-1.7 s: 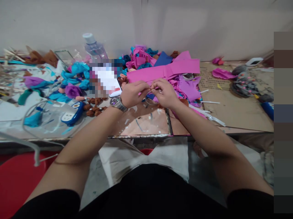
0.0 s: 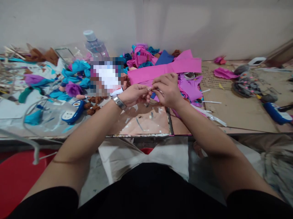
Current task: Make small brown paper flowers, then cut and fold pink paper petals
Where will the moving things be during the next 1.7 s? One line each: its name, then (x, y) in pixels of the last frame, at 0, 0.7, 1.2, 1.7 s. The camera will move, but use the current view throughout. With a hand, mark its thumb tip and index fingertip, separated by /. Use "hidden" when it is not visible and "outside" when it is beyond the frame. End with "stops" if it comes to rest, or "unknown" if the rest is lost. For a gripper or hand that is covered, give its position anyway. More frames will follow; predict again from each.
left hand: (155, 88)/(149, 95) (152, 90)/(148, 94) (153, 88)/(148, 97) (150, 91)/(148, 94)

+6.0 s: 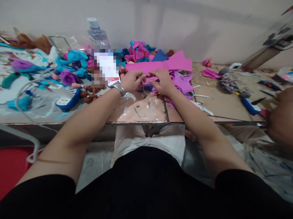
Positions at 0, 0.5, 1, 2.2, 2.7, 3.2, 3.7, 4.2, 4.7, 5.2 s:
twisted brown crepe paper strip: (148, 76) (147, 78) (178, 95) (179, 95) (179, 96) (179, 95) (179, 93) (153, 78) (163, 76) (165, 69)
left hand: (147, 76)/(144, 81) (149, 77)/(145, 82) (148, 79)/(147, 81) (153, 78)/(147, 79) (152, 80)/(150, 80) (154, 78)/(149, 83) (150, 75)/(145, 79) (136, 60)/(133, 66) (135, 61)/(133, 67) (134, 64)/(133, 68)
right hand: (148, 80)/(147, 74) (148, 80)/(147, 79) (150, 81)/(150, 81) (149, 80)/(150, 82) (148, 81)/(149, 82) (149, 80)/(150, 81) (146, 84)/(147, 77) (159, 97)/(157, 91) (166, 85)/(166, 84) (171, 84)/(165, 73)

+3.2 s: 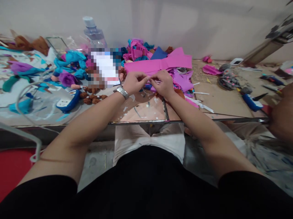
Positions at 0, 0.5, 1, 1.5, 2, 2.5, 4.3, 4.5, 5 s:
twisted brown crepe paper strip: (179, 94) (178, 92) (152, 76) (162, 74) (164, 67) (164, 61) (163, 72) (162, 73) (176, 81)
left hand: (152, 76)/(148, 82) (149, 74)/(144, 78) (135, 59)/(131, 65) (133, 60)/(131, 66) (132, 63)/(131, 67) (131, 63)/(131, 68) (137, 69)/(136, 71) (142, 72)/(139, 74) (148, 76)/(144, 78)
right hand: (148, 79)/(149, 80) (145, 83)/(146, 76) (158, 95)/(156, 90) (165, 83)/(165, 82) (170, 82)/(164, 71) (169, 68)/(164, 62) (165, 75)/(167, 76) (162, 64)/(160, 66) (146, 78)/(146, 77)

